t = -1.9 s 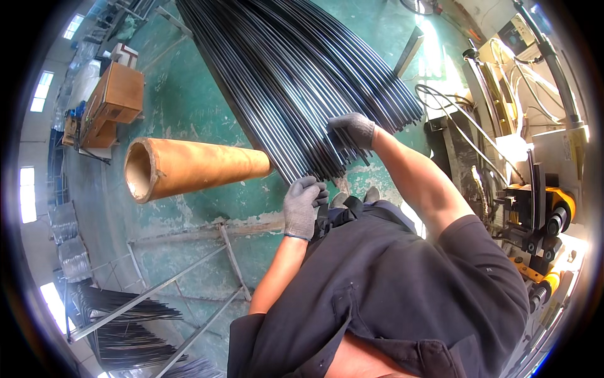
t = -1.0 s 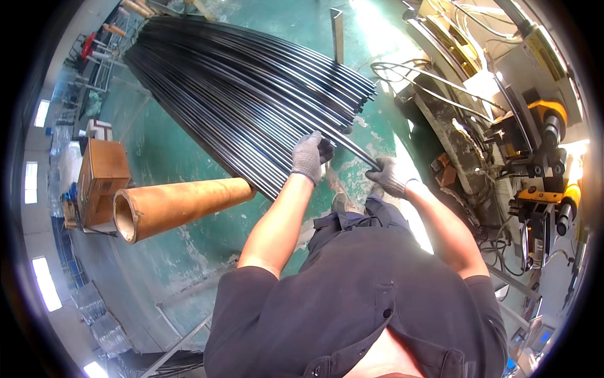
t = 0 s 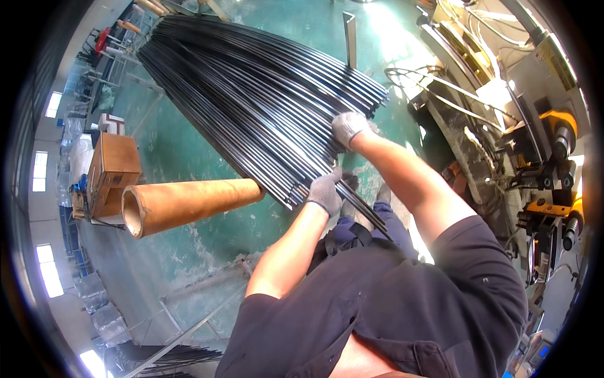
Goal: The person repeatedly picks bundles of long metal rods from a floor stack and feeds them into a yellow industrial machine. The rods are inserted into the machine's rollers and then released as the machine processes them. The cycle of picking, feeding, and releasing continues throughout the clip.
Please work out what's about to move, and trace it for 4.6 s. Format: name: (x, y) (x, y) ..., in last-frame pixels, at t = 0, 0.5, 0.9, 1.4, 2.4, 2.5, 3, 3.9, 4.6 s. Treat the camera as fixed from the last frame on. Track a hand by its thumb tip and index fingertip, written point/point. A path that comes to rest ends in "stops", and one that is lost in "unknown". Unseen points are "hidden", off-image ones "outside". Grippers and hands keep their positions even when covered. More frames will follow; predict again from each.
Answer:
bundle of black metal rods: (281, 137) (281, 134) (308, 128) (342, 137) (516, 186) (531, 187) (542, 157) (548, 180) (546, 175)
left hand: (338, 169)/(345, 173) (339, 167)/(348, 168) (370, 168)/(375, 168) (372, 184)/(380, 183) (504, 103)/(505, 108) (511, 91)/(512, 98) (476, 22)/(484, 29) (480, 34)/(482, 38) (492, 61)/(492, 61)
right hand: (340, 128)/(341, 128) (366, 166)/(369, 164) (399, 189)/(405, 178) (430, 215)/(427, 213) (516, 254)/(522, 245) (532, 249)/(537, 244) (553, 240)/(549, 238) (556, 215)/(554, 213) (552, 213)/(551, 211)

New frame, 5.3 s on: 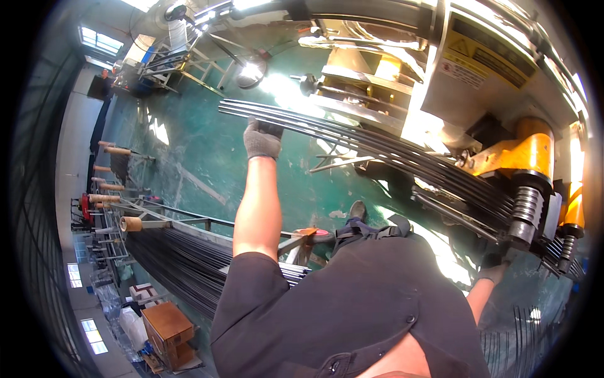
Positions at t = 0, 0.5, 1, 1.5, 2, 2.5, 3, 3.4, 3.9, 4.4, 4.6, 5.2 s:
bundle of black metal rods: (500, 210) (495, 199) (495, 199) (515, 220) (531, 220) (531, 220) (531, 220) (531, 220) (539, 227) (540, 228) (539, 223) (535, 220)
left hand: (243, 118)/(256, 111) (227, 103)/(228, 100) (224, 107)/(224, 102) (214, 107)/(226, 101) (274, 160)/(289, 160) (372, 196)/(372, 187) (365, 185)/(369, 186) (334, 153)/(348, 156) (371, 64)/(381, 53) unknown
right hand: (507, 253)/(500, 243) (479, 270)/(476, 266) (464, 262)/(468, 266) (462, 262)/(458, 260) (470, 241)/(466, 243) (459, 257)/(460, 258) (452, 283)/(445, 285) (524, 248)/(520, 239) (552, 217)/(551, 212) (552, 214)/(551, 207) stops

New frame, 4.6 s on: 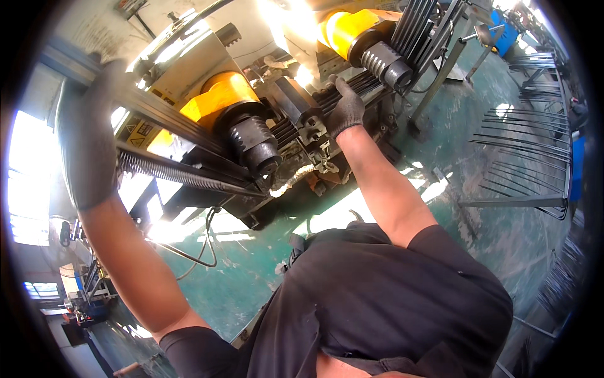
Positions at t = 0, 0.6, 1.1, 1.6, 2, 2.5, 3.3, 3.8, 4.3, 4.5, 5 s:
bundle of black metal rods: (307, 113) (306, 116) (305, 116) (302, 116) (305, 118) (309, 123) (320, 117) (447, 171) (556, 224) (552, 208) (570, 183)
left hand: (118, 66)/(108, 56) (137, 30)/(132, 30) (119, 19)/(114, 12) (115, 25)/(106, 17) (111, 62)/(111, 50) (105, 89)/(109, 78) (105, 92)/(106, 77) (165, 274)/(131, 250) (439, 246)/(439, 238) (456, 233)/(451, 227) (473, 242)/(465, 238)
right hand: (339, 79)/(331, 78) (338, 78)/(332, 78) (335, 78)/(329, 77) (334, 79)/(327, 78) (334, 85)/(329, 86) (331, 93)/(325, 96) (326, 97)/(319, 102) (423, 146)/(415, 153) (563, 210)/(559, 215) (561, 198)/(562, 201) (539, 170)/(542, 167)

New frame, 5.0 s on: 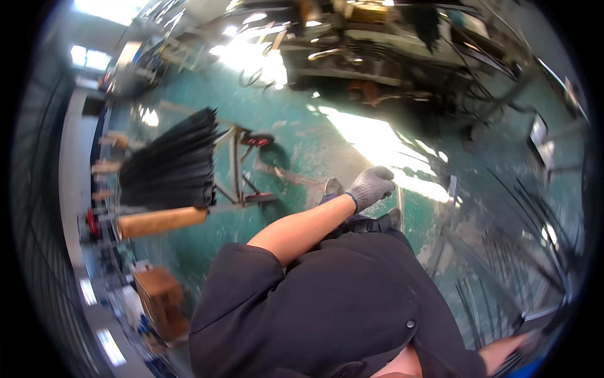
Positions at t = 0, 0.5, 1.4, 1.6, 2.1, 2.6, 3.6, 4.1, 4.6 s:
bundle of black metal rods: hidden hidden hidden (175, 181) (166, 180) (215, 166) (250, 66) (275, 19) (325, 1)
left hand: (392, 184)/(391, 177) (270, 184)/(272, 180) (215, 220)/(218, 219) (214, 206)/(216, 204) (217, 212)/(219, 210) (204, 176)/(213, 172) (213, 58)/(215, 53) (195, 28)/(202, 26) (221, 24)/(226, 22)
right hand: (527, 276)/(532, 280) (362, 172)/(375, 169) (208, 181)/(206, 169) (208, 177)/(209, 172) (189, 178)/(197, 177) (297, 151)/(305, 145) (360, 68)/(357, 63) (383, 22)/(377, 24) outside

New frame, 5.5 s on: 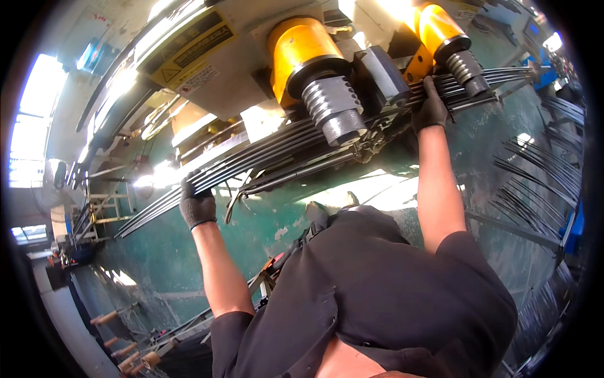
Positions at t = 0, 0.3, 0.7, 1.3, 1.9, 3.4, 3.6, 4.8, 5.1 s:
bundle of black metal rods: (377, 110) (380, 108) (373, 107) (242, 156) (230, 163) (387, 107) (387, 107) (379, 90) (377, 92)
left hand: (186, 180)/(187, 175) (214, 170)/(219, 162) (172, 199)/(181, 183) (121, 235)/(124, 230) (126, 231)/(125, 226) (261, 204)/(258, 199) (253, 187)/(260, 183) (106, 183)/(122, 157) (79, 123)/(86, 104)
right hand: (422, 79)/(421, 76) (404, 94)/(407, 82) (430, 81)/(421, 84) (416, 169)/(408, 173) (401, 170)/(393, 170) (390, 167)/(393, 175) (399, 193)/(397, 198) (423, 68)/(416, 68) (417, 68)/(410, 66)

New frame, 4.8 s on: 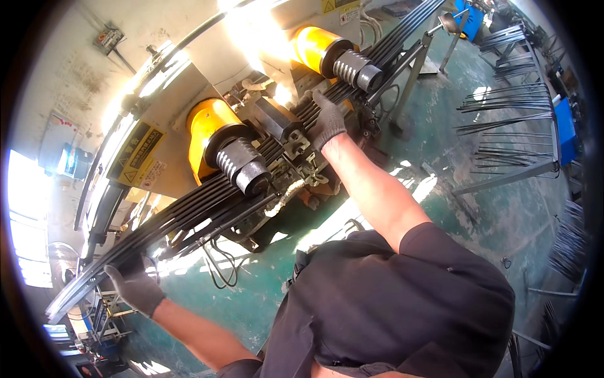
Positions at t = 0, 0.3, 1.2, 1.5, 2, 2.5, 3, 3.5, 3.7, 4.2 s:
bundle of black metal rods: (288, 130) (286, 133) (291, 128) (289, 127) (288, 127) (284, 133) (284, 145) (281, 148) (285, 149) (288, 146)
left hand: (106, 267)/(114, 247) (77, 223)/(78, 209) (120, 74)/(116, 70) (119, 79)/(116, 74) (116, 73)/(106, 66) (103, 63)/(99, 68) (100, 98)/(95, 87) (92, 112)/(89, 100) (88, 118)/(88, 107) (77, 124)/(81, 116)
right hand: (318, 91)/(310, 95) (313, 94)/(305, 96) (308, 94)/(302, 99) (306, 95)/(303, 101) (308, 91)/(305, 98) (308, 95)/(301, 98) (307, 108)/(301, 113) (303, 111)/(298, 116) stops

